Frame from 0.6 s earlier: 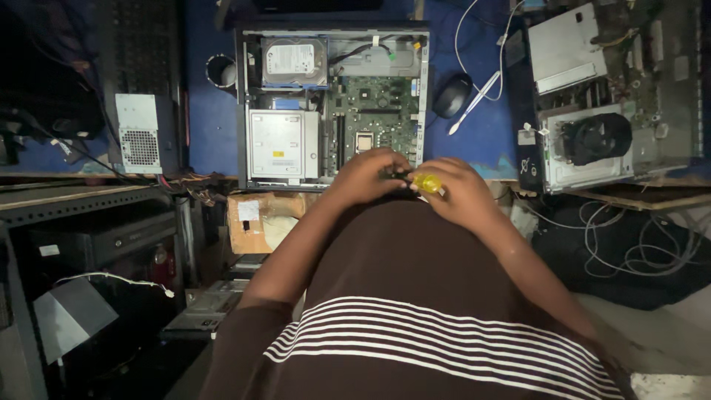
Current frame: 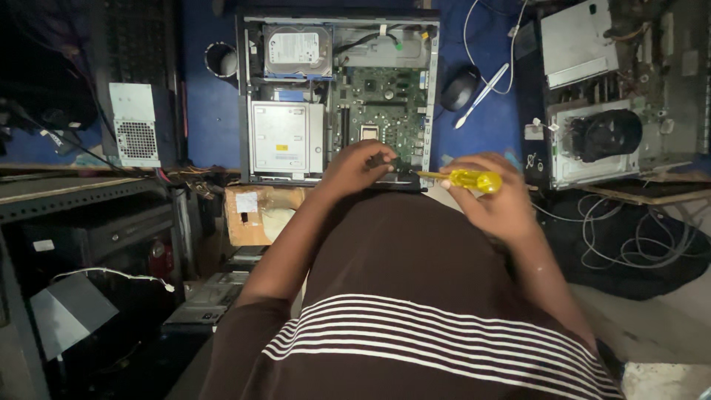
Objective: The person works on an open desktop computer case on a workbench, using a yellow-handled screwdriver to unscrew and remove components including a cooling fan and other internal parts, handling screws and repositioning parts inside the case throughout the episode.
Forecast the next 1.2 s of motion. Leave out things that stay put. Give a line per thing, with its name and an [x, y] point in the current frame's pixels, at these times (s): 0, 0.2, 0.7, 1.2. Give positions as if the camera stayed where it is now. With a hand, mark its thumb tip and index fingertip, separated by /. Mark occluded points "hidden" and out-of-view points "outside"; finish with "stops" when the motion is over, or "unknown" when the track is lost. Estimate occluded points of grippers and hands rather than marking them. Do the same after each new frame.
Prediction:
yellow-handled screwdriver: [458, 178] [464, 178] [445, 182] [426, 186]
left hand: [390, 169]/[393, 156] [394, 174]/[398, 158] [389, 182]/[398, 168] [296, 140]/[298, 133]
right hand: [447, 184]/[449, 170] [450, 184]/[454, 171] [425, 186]/[428, 176] [403, 189]/[406, 176]

